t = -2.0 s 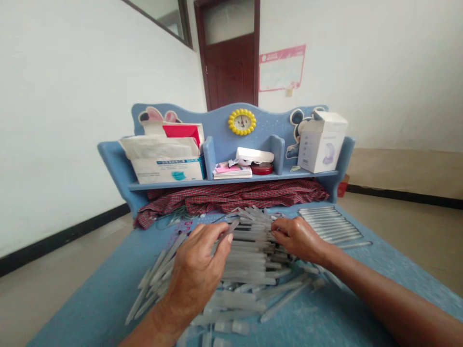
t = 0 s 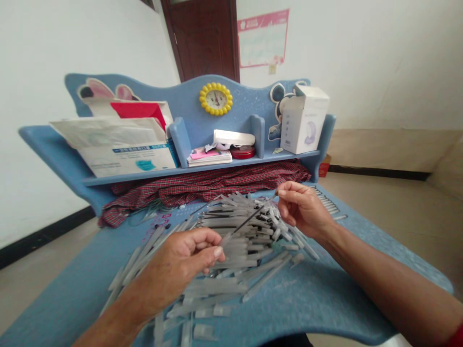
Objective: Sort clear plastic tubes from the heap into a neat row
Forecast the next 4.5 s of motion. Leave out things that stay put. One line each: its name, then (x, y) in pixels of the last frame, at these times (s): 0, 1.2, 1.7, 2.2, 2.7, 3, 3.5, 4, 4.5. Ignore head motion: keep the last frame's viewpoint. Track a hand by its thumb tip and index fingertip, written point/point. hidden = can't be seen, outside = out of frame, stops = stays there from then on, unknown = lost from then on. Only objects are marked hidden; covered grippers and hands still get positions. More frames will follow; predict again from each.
clear plastic pen tube: (224, 241) (234, 244) (237, 248) (240, 257) (241, 261) stops
small black pen end plug: hidden hidden (267, 218) (255, 248) (254, 252) stops
left hand: (224, 248)/(224, 251) (234, 254)/(235, 249) (238, 258)/(236, 255) (239, 268)/(240, 270) (240, 271)/(241, 274) (238, 274)/(241, 277) (240, 275)/(242, 281) (239, 276)/(241, 282) (239, 272)/(241, 278)
right hand: (278, 193)/(279, 195) (274, 220)/(272, 224) (270, 225)/(267, 226) (257, 256)/(260, 251) (258, 259)/(259, 258) (259, 260)/(256, 264) (253, 268)/(251, 262) (252, 263)/(267, 274) (262, 213)/(251, 249)

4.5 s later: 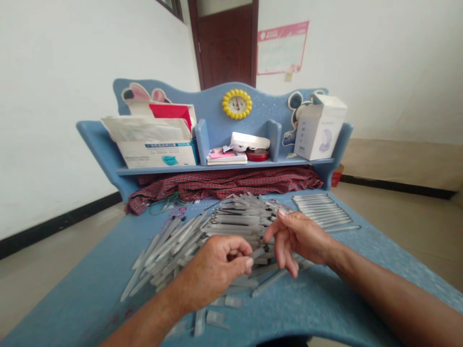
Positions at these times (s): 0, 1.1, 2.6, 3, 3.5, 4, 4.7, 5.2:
clear plastic pen tube: (255, 254) (255, 251) (254, 250) (255, 248) (249, 240) (243, 229) (234, 228) (231, 230)
small black pen end plug: (266, 249) hidden hidden hidden hidden hidden (228, 196) (203, 204)
left hand: (253, 263)/(254, 269) (250, 256)/(249, 262) (245, 257)/(249, 266) (250, 258)/(249, 255) (244, 252)/(244, 257) (243, 242)/(236, 245) (243, 230)/(238, 230) (241, 230)/(236, 228)
right hand: (277, 211)/(265, 244) (262, 252)/(269, 256) (259, 251)/(275, 263) (263, 236)/(276, 252) (270, 217)/(275, 238) (273, 218)/(283, 229) (308, 250)/(308, 252) (283, 269)/(280, 266)

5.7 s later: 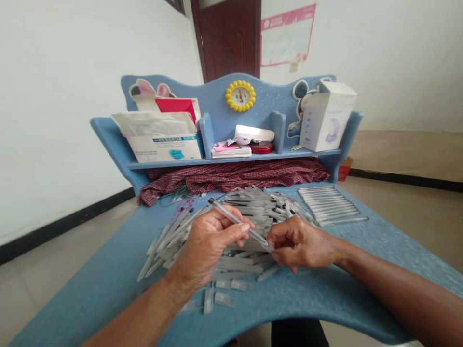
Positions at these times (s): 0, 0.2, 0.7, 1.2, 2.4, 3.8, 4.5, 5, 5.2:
clear plastic pen tube: (239, 225) (240, 224) (239, 226) (239, 226) (242, 239) (341, 226) (340, 234) hidden hidden
small black pen end plug: (211, 200) (211, 201) (208, 208) (205, 207) hidden hidden hidden hidden hidden
clear pen cap: (270, 248) (271, 247) (270, 243) hidden (257, 262) hidden hidden hidden hidden
clear plastic pen tube: hidden hidden hidden hidden hidden hidden hidden (270, 241) (254, 227)
left hand: (250, 225)/(244, 221) (251, 226)/(245, 222) (252, 229)/(249, 231) (251, 227)/(247, 230) (245, 212)/(237, 232) (263, 253)/(254, 266) (261, 254)/(253, 265) (261, 250)/(264, 243) (247, 235)/(253, 236)
right hand: (275, 260)/(277, 260) (275, 259)/(277, 260) (271, 252)/(277, 254) (269, 248)/(274, 255) (263, 243)/(247, 237) (347, 229)/(344, 230) (299, 253)/(299, 252) (280, 243)/(286, 241) (258, 232)/(261, 227)

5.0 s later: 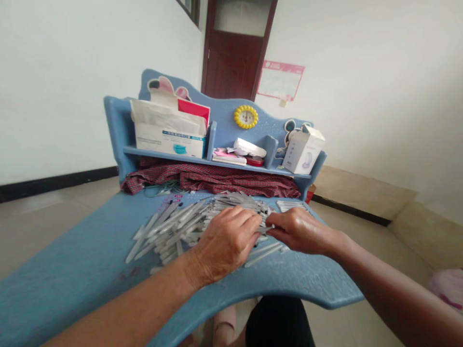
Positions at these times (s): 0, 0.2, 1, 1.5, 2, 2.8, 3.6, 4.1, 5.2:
clear plastic pen tube: (263, 229) (252, 218) (226, 192) (227, 197) (226, 203) (229, 206) (244, 214) (246, 208) (245, 213)
left hand: (258, 233)/(260, 229) (247, 222)/(250, 226) (223, 195)/(226, 193) (225, 201)/(229, 200) (225, 207)/(229, 206) (227, 212)/(231, 212) (242, 220)/(247, 217) (248, 211)/(246, 207) (248, 213)/(247, 212)
right hand: (270, 232)/(273, 233) (256, 221)/(256, 219) (258, 207)/(255, 209) (264, 215)/(262, 220) (284, 212)/(287, 220) (280, 211)/(287, 219) (269, 210)/(269, 217) (284, 235)/(283, 238) (273, 240)/(275, 249)

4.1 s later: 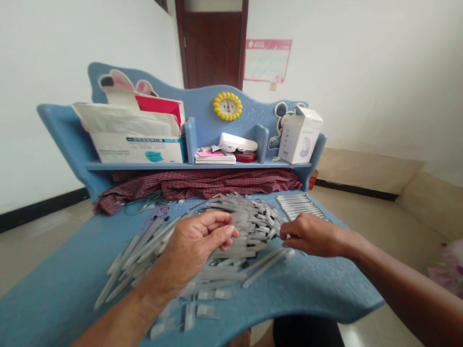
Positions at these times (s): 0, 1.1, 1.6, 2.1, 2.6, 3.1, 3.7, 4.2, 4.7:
clear plastic pen tube: (234, 224) (234, 228) (237, 234) (237, 234) (244, 236) (244, 241) (245, 244) (244, 241) (244, 239)
left hand: (235, 228)/(234, 221) (236, 230)/(236, 226) (239, 236)/(240, 231) (238, 238)/(241, 234) (242, 248)/(246, 248) (241, 252)/(248, 256) stops
right hand: (286, 244)/(285, 246) (273, 251)/(277, 261) (254, 269)/(255, 271) (254, 262)/(243, 268) (258, 231)/(248, 234) (259, 237)/(246, 238) (254, 240)/(252, 250) (253, 244)/(251, 238) (251, 237)/(266, 251)

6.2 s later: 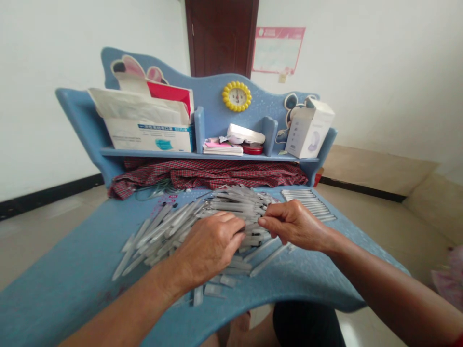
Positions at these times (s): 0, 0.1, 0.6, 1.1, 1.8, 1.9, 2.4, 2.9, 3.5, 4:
clear plastic pen tube: (251, 225) (251, 226) (252, 230) (247, 219) (249, 226) (250, 225) (247, 225) (246, 225) (247, 229) (254, 254)
small black pen end plug: hidden hidden hidden (249, 205) (224, 201) (225, 199) (222, 199) (217, 200) (219, 205) hidden
clear pen cap: hidden hidden hidden hidden (280, 250) (277, 250) (272, 249) (274, 245) (270, 250) (268, 296)
left hand: (243, 235)/(243, 237) (242, 235)/(242, 238) (241, 237)/(240, 241) (249, 227)/(243, 229) (258, 226)/(256, 224) (258, 224)/(255, 223) (254, 224)/(253, 224) (251, 222)/(248, 225) (254, 225)/(252, 230) (260, 227)/(249, 245)
right hand: (259, 222)/(275, 236) (260, 223)/(276, 237) (260, 228)/(278, 242) (299, 245)/(292, 243) (288, 256)/(289, 267) (284, 257)/(284, 267) (277, 255)/(276, 263) (271, 246)/(271, 254) (268, 253)/(272, 265) (273, 254)/(260, 244)

